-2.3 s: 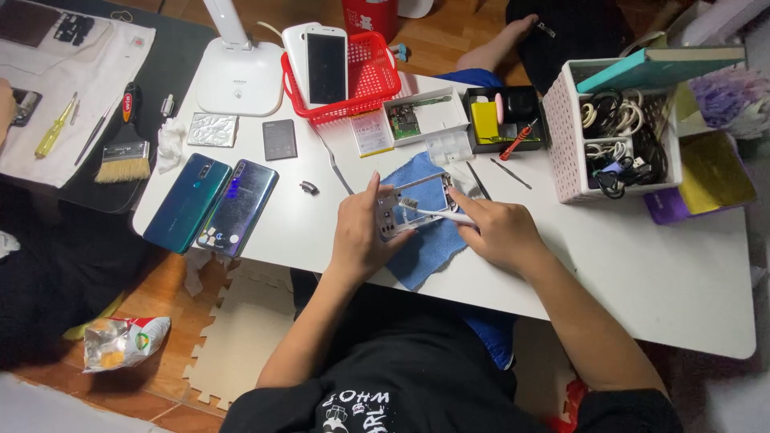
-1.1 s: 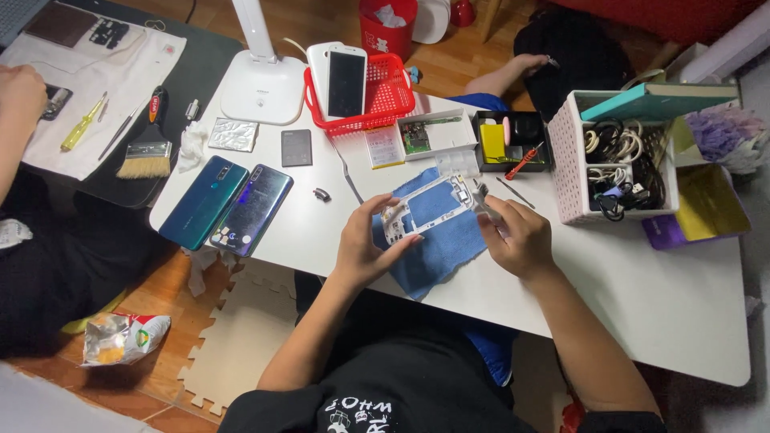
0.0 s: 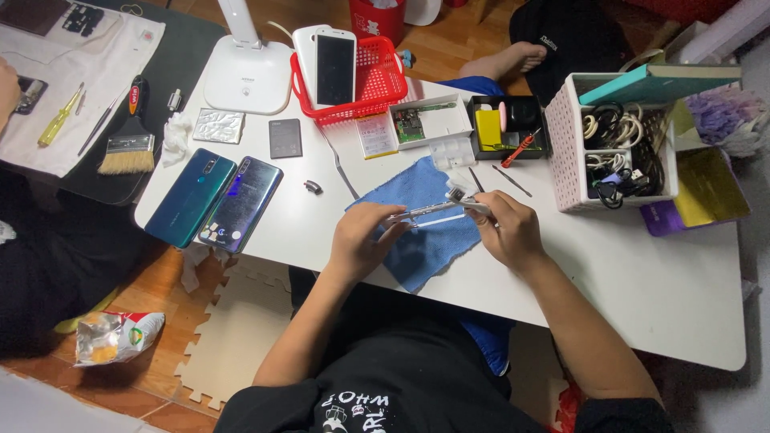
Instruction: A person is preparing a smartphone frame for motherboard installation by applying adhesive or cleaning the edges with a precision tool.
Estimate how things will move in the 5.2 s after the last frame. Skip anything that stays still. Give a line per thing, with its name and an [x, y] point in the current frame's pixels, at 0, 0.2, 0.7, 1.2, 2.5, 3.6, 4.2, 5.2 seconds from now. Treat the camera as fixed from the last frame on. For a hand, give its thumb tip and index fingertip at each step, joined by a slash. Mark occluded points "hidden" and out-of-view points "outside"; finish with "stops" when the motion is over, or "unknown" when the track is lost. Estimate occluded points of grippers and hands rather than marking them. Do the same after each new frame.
pink and white toothbrush: [484, 209] [482, 208] [481, 206] [480, 208] [478, 207] [471, 213] [483, 192] [440, 227]
left hand: [403, 222]/[405, 206] [406, 219]/[406, 214] [404, 222]/[403, 218] [403, 220]/[401, 218] [403, 218]/[400, 223] [399, 217]/[400, 219] [417, 240]/[411, 244] [396, 255]/[375, 225]
right hand: [468, 205]/[474, 208] [468, 205]/[474, 207] [468, 204]/[474, 206] [467, 205]/[473, 206] [465, 206]/[473, 206] [459, 212]/[468, 212] [483, 204]/[481, 189] [456, 216]/[449, 220]

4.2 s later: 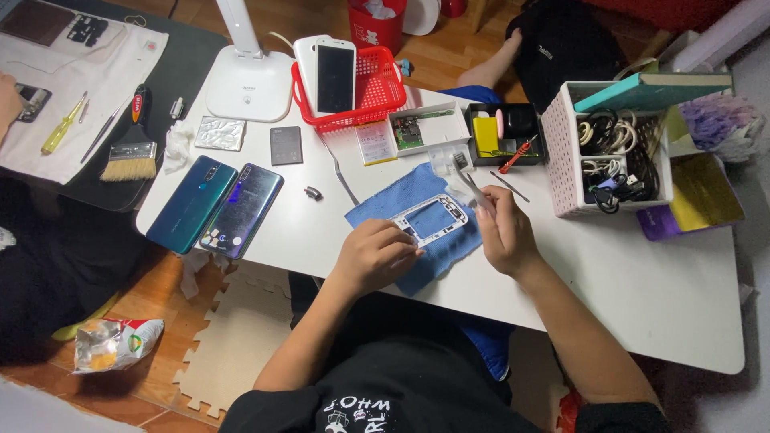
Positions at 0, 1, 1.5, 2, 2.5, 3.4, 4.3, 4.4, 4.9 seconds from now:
pink and white toothbrush: [482, 198] [440, 233] [449, 228] [454, 226] [459, 235] [483, 225] [482, 209] [468, 213] [468, 206]
left hand: [418, 246]/[412, 250] [397, 262]/[376, 231] stops
right hand: [483, 211]/[481, 196] [456, 222]/[450, 226] [466, 220]/[460, 228] [471, 218]/[465, 227] [471, 225]/[465, 236] [495, 208]/[492, 220] [504, 197]/[495, 206] [490, 203]/[482, 208] [487, 198]/[481, 202]

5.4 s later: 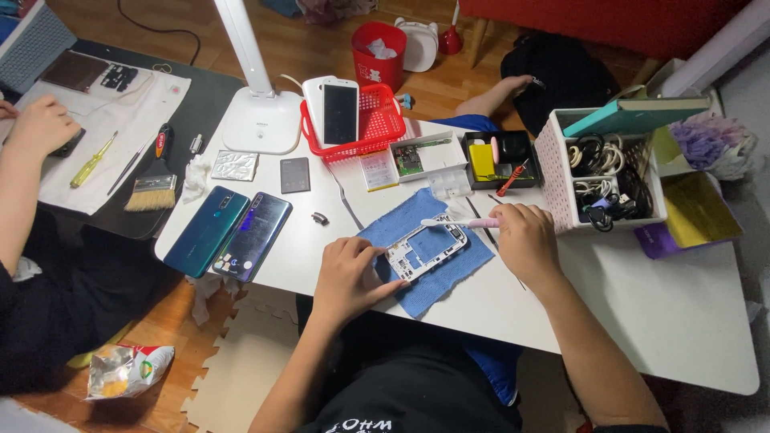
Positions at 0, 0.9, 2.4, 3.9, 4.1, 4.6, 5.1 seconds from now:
pink and white toothbrush: [479, 223] [484, 223] [488, 223] [488, 220] [488, 227] [489, 224] [497, 218]
right hand: [501, 213]/[493, 218] [507, 213]/[498, 215] [516, 216]/[506, 219] [507, 214]/[504, 216] [508, 220]/[505, 219] [510, 216]/[506, 216] [519, 211]/[509, 216]

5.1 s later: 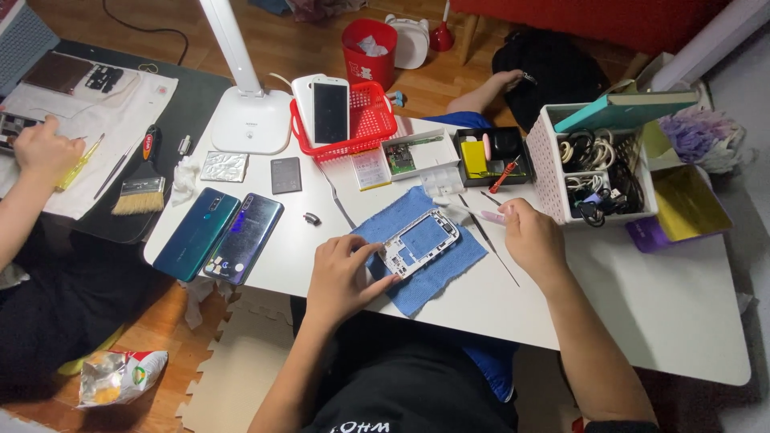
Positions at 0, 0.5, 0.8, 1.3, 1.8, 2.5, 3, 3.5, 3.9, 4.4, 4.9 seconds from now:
right hand: [511, 209]/[502, 214] [511, 208]/[506, 198] [502, 216]/[494, 201] [506, 212]/[500, 191] [506, 210]/[496, 194] [500, 212]/[492, 202] [498, 214]/[491, 203] [495, 211]/[494, 201] [492, 211]/[491, 200] [496, 214]/[494, 210] [496, 211]/[494, 204]

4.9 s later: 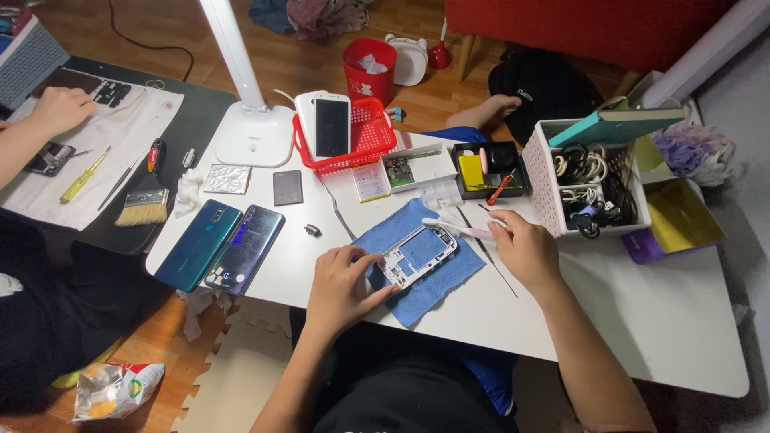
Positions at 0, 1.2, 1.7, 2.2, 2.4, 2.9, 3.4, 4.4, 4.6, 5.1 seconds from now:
pink and white toothbrush: [476, 232] [480, 228] [485, 223] [484, 224] [481, 233] [481, 239] [482, 242] [462, 258] [455, 256] [446, 263]
right hand: [493, 223]/[492, 217] [496, 221]/[494, 212] [502, 218]/[499, 210] [501, 218]/[496, 210] [496, 226]/[495, 218] [504, 234]/[496, 218] [507, 236]/[496, 221] [486, 245]/[477, 222] [480, 243]/[468, 225] [468, 247]/[452, 233]

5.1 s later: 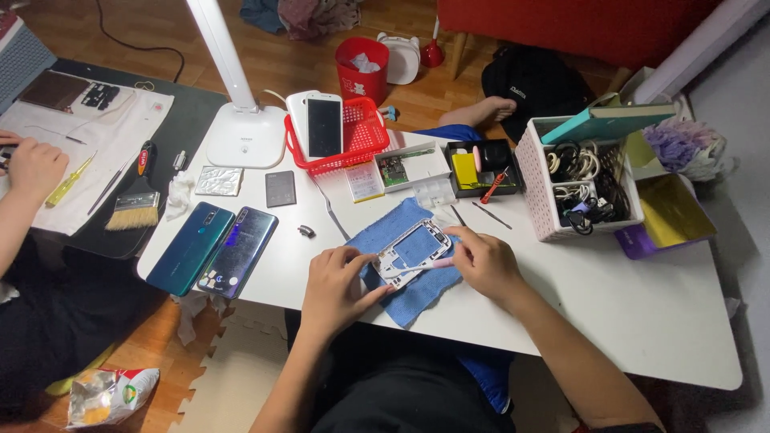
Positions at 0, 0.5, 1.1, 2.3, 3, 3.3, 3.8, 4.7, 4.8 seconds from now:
pink and white toothbrush: [440, 262] [435, 262] [432, 261] [436, 250] [446, 247] [450, 239] [455, 236] [464, 232] [461, 237]
right hand: [461, 247]/[446, 233] [449, 245]/[440, 234] [438, 256]/[445, 253] [443, 245]/[453, 249] [453, 240]/[462, 246] [457, 235]/[471, 239] [463, 233]/[476, 236] [472, 228]/[481, 233] [469, 232]/[480, 239]

